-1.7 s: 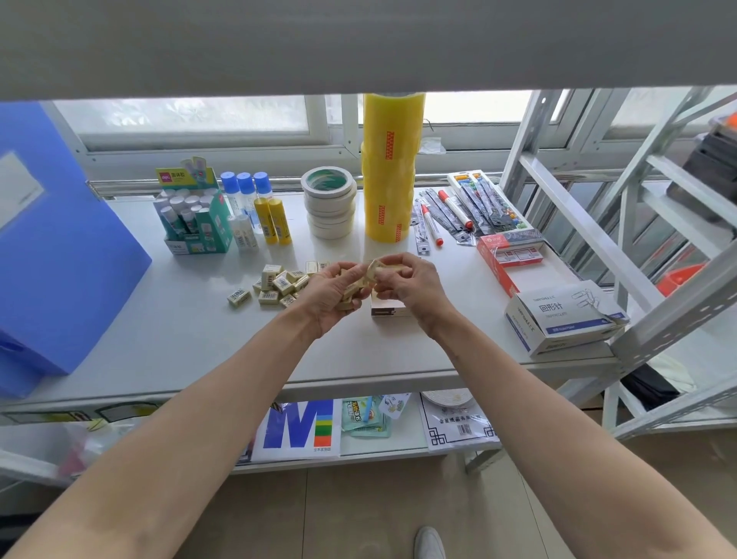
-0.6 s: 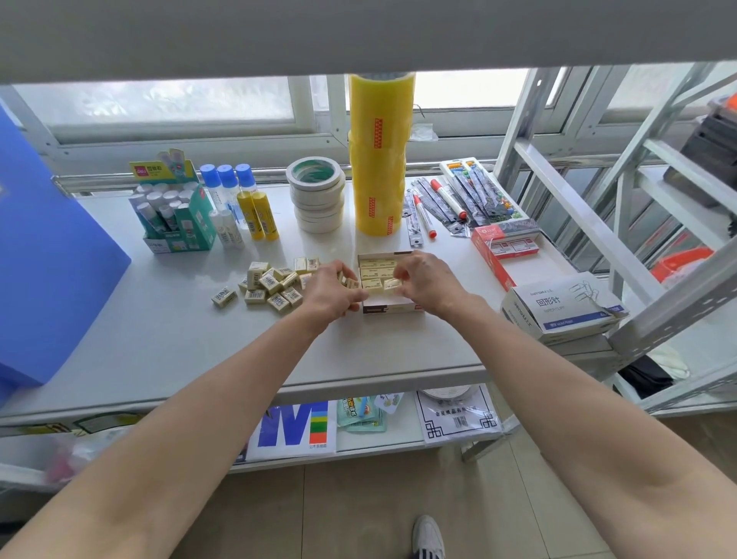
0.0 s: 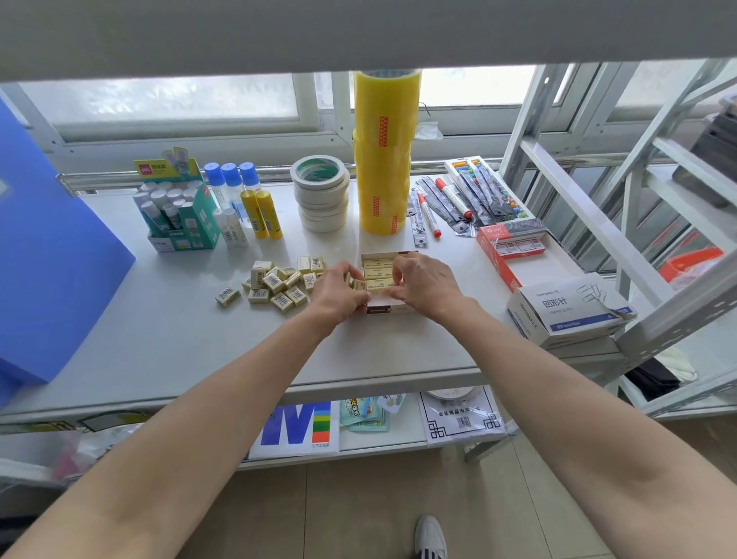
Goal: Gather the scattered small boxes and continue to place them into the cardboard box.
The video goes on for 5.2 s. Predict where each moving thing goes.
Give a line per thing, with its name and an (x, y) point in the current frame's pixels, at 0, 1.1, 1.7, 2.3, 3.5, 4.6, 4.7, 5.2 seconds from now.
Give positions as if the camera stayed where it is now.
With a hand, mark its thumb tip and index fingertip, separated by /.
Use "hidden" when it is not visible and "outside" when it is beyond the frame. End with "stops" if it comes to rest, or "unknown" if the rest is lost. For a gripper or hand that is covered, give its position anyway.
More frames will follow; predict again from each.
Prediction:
small cream eraser box: hidden (343, 278) (365, 279) (419, 271) (405, 278) hidden hidden hidden
handful of small cream eraser boxes: (356, 285) (336, 305) (340, 303) hidden hidden (315, 324) (315, 327) (328, 320)
left hand: (366, 298)/(361, 283) (359, 289)/(361, 274) (360, 281)/(359, 285) (370, 279)/(360, 284) (348, 274)/(354, 280) (341, 301)/(346, 297) (344, 298)/(351, 299) (345, 286)/(352, 295)
right hand: (383, 289)/(398, 279) (352, 276)/(357, 278) (369, 277)/(369, 274) (416, 274)/(423, 268) (400, 266)/(400, 270) (352, 291)/(352, 277) (350, 293)/(348, 279) (362, 297)/(366, 283)

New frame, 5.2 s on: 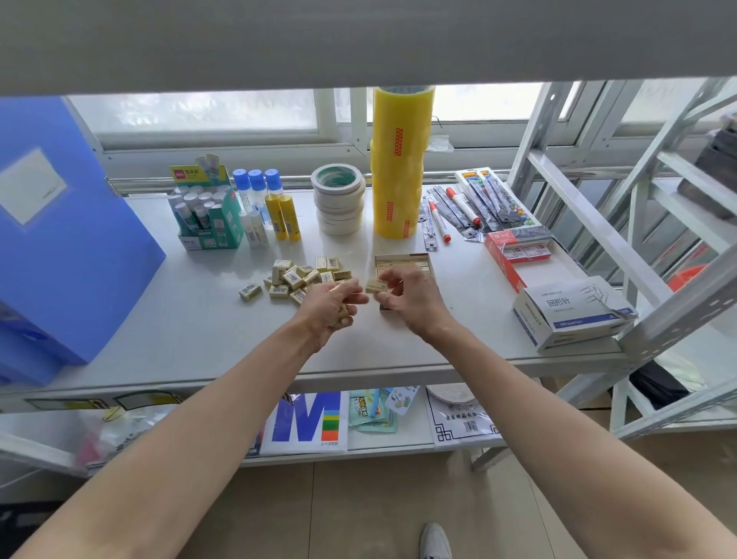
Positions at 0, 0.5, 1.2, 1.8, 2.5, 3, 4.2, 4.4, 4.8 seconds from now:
small cream eraser box: (375, 286) (393, 291) (389, 293) hidden hidden hidden (387, 290) stops
small cream eraser box: hidden hidden hidden (360, 285) (372, 278) (390, 284) (405, 289) hidden hidden
handful of small cream eraser boxes: (343, 313) hidden hidden (350, 312) (343, 308) (357, 311) (359, 314) hidden hidden
left hand: (360, 282)/(366, 291) (376, 293)/(373, 294) (376, 300)/(378, 297) (360, 259)/(382, 289) (365, 286)/(370, 282) (383, 282)/(381, 282) (364, 267)/(372, 287) (330, 250)/(369, 276) (323, 247)/(372, 276)
right hand: (376, 293)/(379, 280) (402, 293)/(396, 284) (402, 291)/(395, 288) (360, 274)/(361, 282) (389, 285)/(382, 273) (386, 293)/(390, 280) (418, 281)/(407, 285) (388, 274)/(385, 274) (349, 310)/(353, 293)

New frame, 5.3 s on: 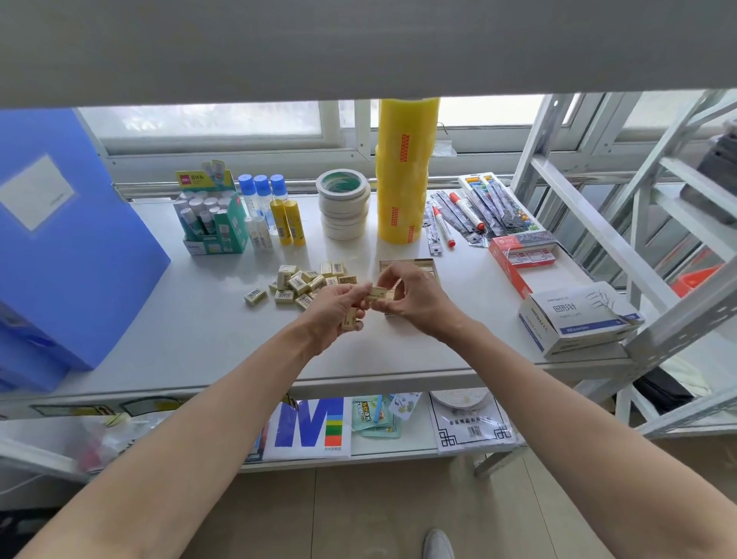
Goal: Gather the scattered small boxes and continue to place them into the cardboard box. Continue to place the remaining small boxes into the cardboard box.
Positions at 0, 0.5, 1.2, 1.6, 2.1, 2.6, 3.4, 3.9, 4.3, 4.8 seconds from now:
small cream eraser box: (378, 294) (438, 285) (430, 292) (429, 295) hidden hidden hidden hidden hidden hidden
small cream eraser box: (348, 319) hidden hidden hidden (357, 293) (373, 294) (394, 303) stops
left hand: (372, 283)/(377, 297) (382, 297)/(370, 289) (382, 303)/(379, 290) (382, 298)/(381, 291) (336, 262)/(363, 270) (367, 289)/(368, 294) (382, 304)/(378, 297) (388, 308)/(384, 301) (390, 310)/(380, 302) (308, 293)/(283, 275)
right hand: (372, 305)/(381, 290) (436, 293)/(438, 281) (428, 300)/(431, 291) (435, 292)/(430, 294) (355, 300)/(363, 289) (373, 303)/(375, 288) (397, 304)/(398, 301) (415, 299)/(399, 304) (411, 296)/(394, 307) (351, 283)/(341, 264)

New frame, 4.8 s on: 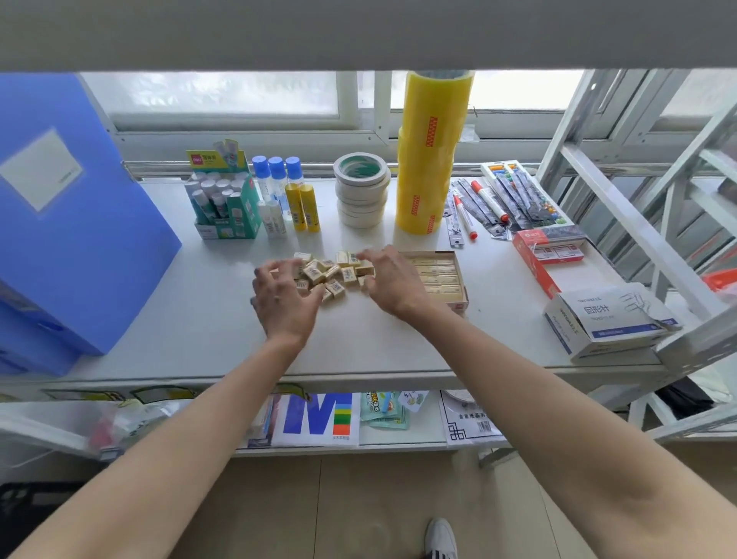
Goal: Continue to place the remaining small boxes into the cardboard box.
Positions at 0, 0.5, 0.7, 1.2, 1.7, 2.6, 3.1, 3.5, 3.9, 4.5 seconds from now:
bunch of small cream eraser boxes: (317, 287) (314, 289) (327, 297) (334, 296) (331, 284) (360, 292) (376, 294) (377, 295) (383, 303) (385, 305)
small cream eraser box: hidden hidden hidden hidden (339, 277) (385, 267) (399, 268) (397, 270) (407, 280) (405, 290)
left hand: (324, 284)/(298, 263) (328, 297)/(287, 280) (342, 304)/(323, 277) (336, 303)/(326, 282) (317, 260)/(328, 264) (377, 267)/(378, 268) (397, 274)/(400, 276) (397, 278)/(408, 275) (406, 282)/(410, 287) (406, 278)/(407, 290)
right hand: (370, 275)/(359, 254) (348, 287)/(363, 261) (336, 294)/(343, 275) (339, 296)/(337, 284) (334, 278)/(335, 271) (376, 276)/(389, 248) (396, 275)/(405, 245) (408, 269)/(400, 266) (413, 274)/(403, 268) (410, 290)/(407, 282)

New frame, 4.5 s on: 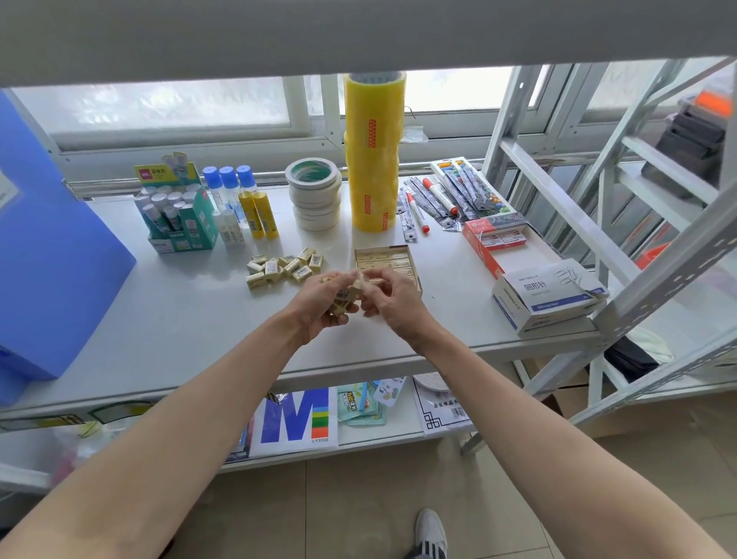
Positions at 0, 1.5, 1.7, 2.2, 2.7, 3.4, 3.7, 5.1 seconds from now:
bunch of small cream eraser boxes: (343, 301) (342, 286) (342, 285) (344, 286) (346, 285) hidden hidden hidden
small cream eraser box: (359, 284) (394, 289) (394, 289) (391, 290) stops
left hand: (359, 273)/(361, 284) (356, 291)/(357, 294) (357, 291)/(358, 293) (358, 291)/(359, 294) stops
right hand: (363, 283)/(361, 276) (390, 280)/(394, 274) (389, 284)/(393, 279) (390, 288)/(393, 283) (392, 287)/(396, 285) (383, 287)/(393, 279) (378, 286)/(391, 278) (393, 287)/(397, 285)

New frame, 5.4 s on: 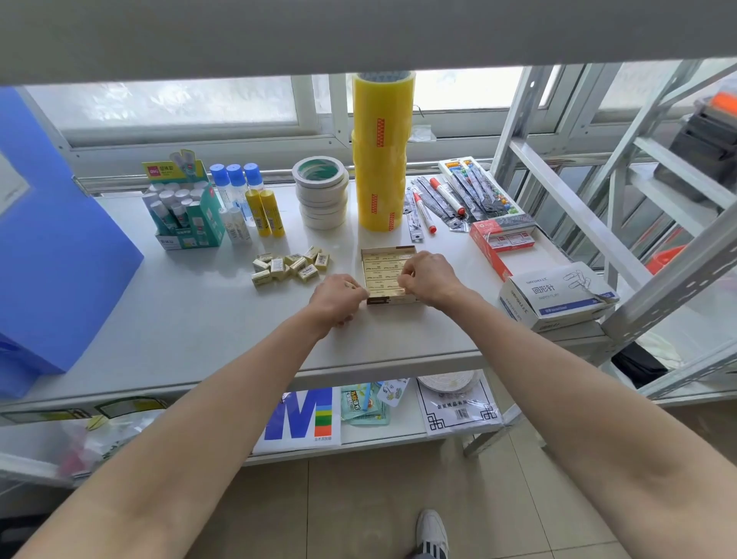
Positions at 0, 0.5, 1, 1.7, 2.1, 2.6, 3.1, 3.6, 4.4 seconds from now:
bunch of small cream eraser boxes: (349, 285) (340, 297) (345, 301) (353, 301) (357, 298) (351, 293) stops
small cream eraser box: hidden hidden (362, 271) (374, 271) (378, 278) (405, 277) (413, 288) stops
left hand: (364, 291)/(362, 296) (335, 250)/(366, 277) (359, 267)/(368, 283) (370, 270)/(375, 290) (377, 268)/(375, 284) (360, 268)/(360, 274) (364, 290)/(358, 284) (363, 291)/(361, 286) (364, 291)/(364, 287)
right hand: (403, 277)/(402, 282) (338, 284)/(343, 278) (360, 279)/(367, 272) (383, 270)/(376, 259) (382, 268)/(377, 256) (400, 279)/(402, 271) (425, 284)/(421, 282) (421, 283)/(414, 278) (434, 282)/(425, 291)

